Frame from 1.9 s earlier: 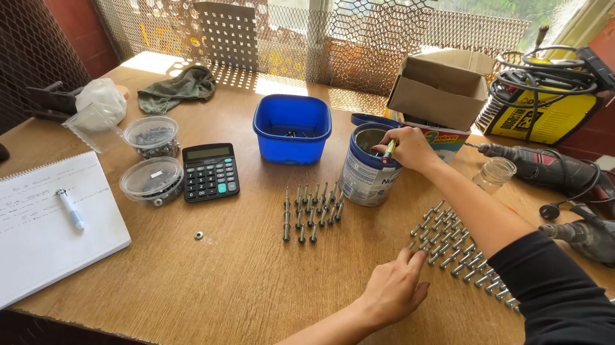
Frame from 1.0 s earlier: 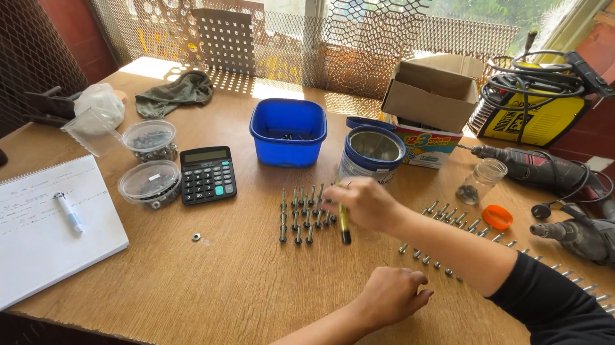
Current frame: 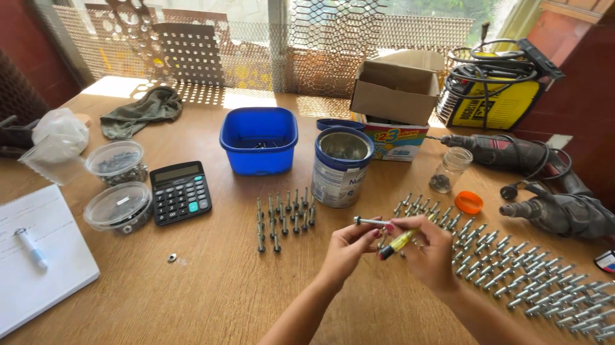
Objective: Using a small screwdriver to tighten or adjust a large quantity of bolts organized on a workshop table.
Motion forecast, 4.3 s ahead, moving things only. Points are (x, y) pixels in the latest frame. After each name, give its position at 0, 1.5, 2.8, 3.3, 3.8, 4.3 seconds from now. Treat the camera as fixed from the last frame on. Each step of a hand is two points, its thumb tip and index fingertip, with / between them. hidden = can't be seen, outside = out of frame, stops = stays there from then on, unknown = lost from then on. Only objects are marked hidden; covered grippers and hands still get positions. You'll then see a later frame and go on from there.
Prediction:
yellow screwdriver: (399, 242) (454, 241) (458, 253) stops
long bolt with washer: (371, 221) (383, 254) (391, 263) stops
left hand: (378, 234)/(383, 222) (385, 242)/(397, 251) (391, 251)/(402, 254) stops
right hand: (391, 232)/(392, 226) (407, 246)/(408, 234) (410, 251)/(416, 247) stops

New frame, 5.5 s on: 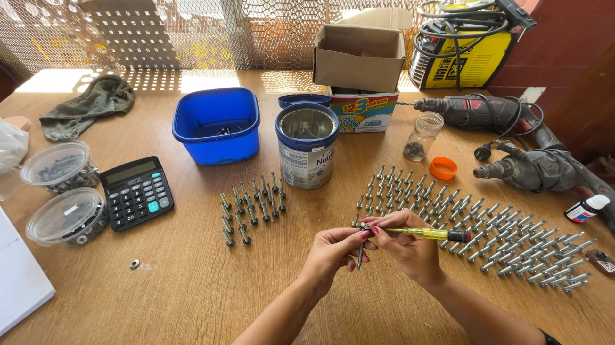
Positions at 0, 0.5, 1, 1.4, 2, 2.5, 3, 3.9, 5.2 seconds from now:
yellow screwdriver: (427, 233) (430, 231) (429, 233) (428, 230) (429, 230) (429, 231) (431, 231) (432, 230) (431, 220)

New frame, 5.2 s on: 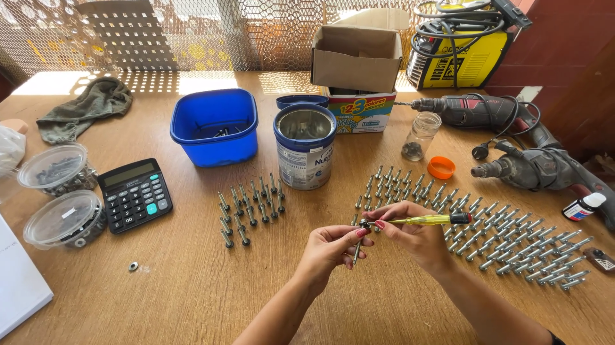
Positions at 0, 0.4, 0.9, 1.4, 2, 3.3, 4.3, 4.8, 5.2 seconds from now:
yellow screwdriver: (429, 219) (428, 224) (426, 228) (422, 232) (421, 234) (421, 234) (422, 228) (417, 236) (418, 236)
left hand: (363, 231)/(367, 233) (365, 235)/(368, 233) (361, 232)/(371, 233) (363, 234)/(375, 241) (372, 243)/(374, 246) (370, 240)/(375, 247) (369, 235)/(377, 241) (368, 240)/(363, 242) (366, 240)/(374, 243)
right hand: (381, 230)/(382, 221) (380, 233)/(380, 223) (378, 233)/(379, 225) (376, 233)/(380, 230) (368, 234)/(376, 233) (373, 234)/(378, 230) (370, 230)/(376, 229) (367, 236)/(373, 234) (372, 236)/(376, 233)

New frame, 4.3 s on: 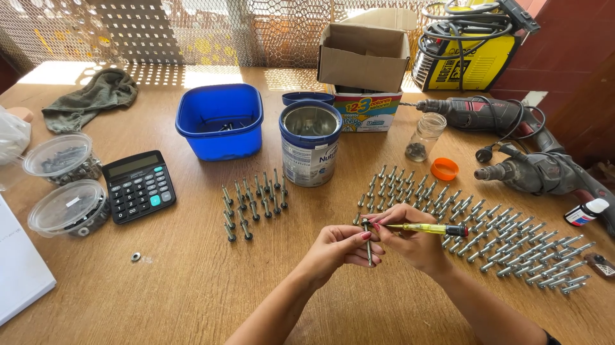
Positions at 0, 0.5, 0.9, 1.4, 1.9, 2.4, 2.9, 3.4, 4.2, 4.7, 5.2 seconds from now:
yellow screwdriver: (426, 228) (420, 236) (422, 236) (420, 235) (425, 212) (413, 229) (394, 240) (384, 249) (383, 249) (383, 246) (378, 256)
long bolt with washer: (368, 242) (365, 245) (369, 245) (369, 244) (365, 232) (370, 222) (355, 219) (365, 235) (364, 237) (340, 204) (314, 113)
left hand: (372, 233)/(380, 240) (371, 239)/(365, 241) (369, 238)/(377, 242) (371, 240)/(375, 240) (365, 232)/(375, 225) (370, 233)/(376, 225) (359, 223)/(356, 218) (368, 238)/(368, 229) (368, 241)/(370, 234) (347, 206)/(348, 201) (313, 116)/(313, 113)
right hand: (373, 228)/(379, 227) (370, 234)/(377, 233) (375, 234)/(380, 232) (374, 234)/(379, 232) (389, 209)/(377, 202) (368, 226)/(372, 209) (359, 229)/(355, 220) (362, 232)/(354, 227) (360, 231)/(356, 225) (353, 230)/(352, 224) (349, 237)/(347, 234)

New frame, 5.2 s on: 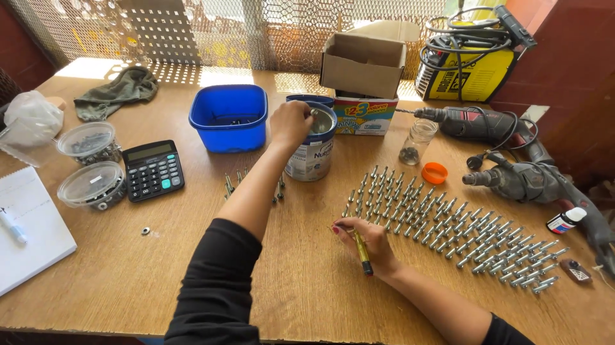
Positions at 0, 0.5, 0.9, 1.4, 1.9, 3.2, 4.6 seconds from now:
yellow screwdriver: (361, 249) (362, 252) (364, 253) (371, 246) (367, 245) (397, 223) (389, 228)
long bolt with washer: hidden hidden hidden (252, 207) (339, 215) (334, 228) (336, 231)
left hand: (311, 117)/(312, 114) (287, 126)/(287, 121) (251, 199)/(238, 194) (257, 208)/(253, 216) (332, 211)/(334, 211) (336, 218)/(345, 231) (340, 223)/(342, 239)
right hand: (335, 230)/(334, 227) (336, 237)/(335, 228) (337, 240)/(335, 231) (346, 230)/(344, 223) (346, 230)/(346, 211) (358, 223)/(354, 210) (354, 226)/(353, 219)

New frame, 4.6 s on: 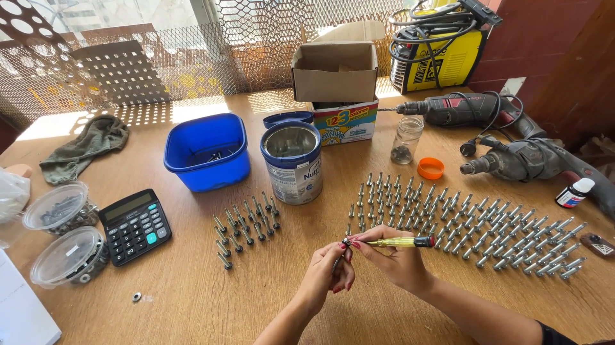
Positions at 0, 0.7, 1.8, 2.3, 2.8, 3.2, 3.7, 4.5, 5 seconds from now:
yellow screwdriver: (396, 241) (397, 242) (396, 245) (401, 238) (406, 240) (407, 252) stops

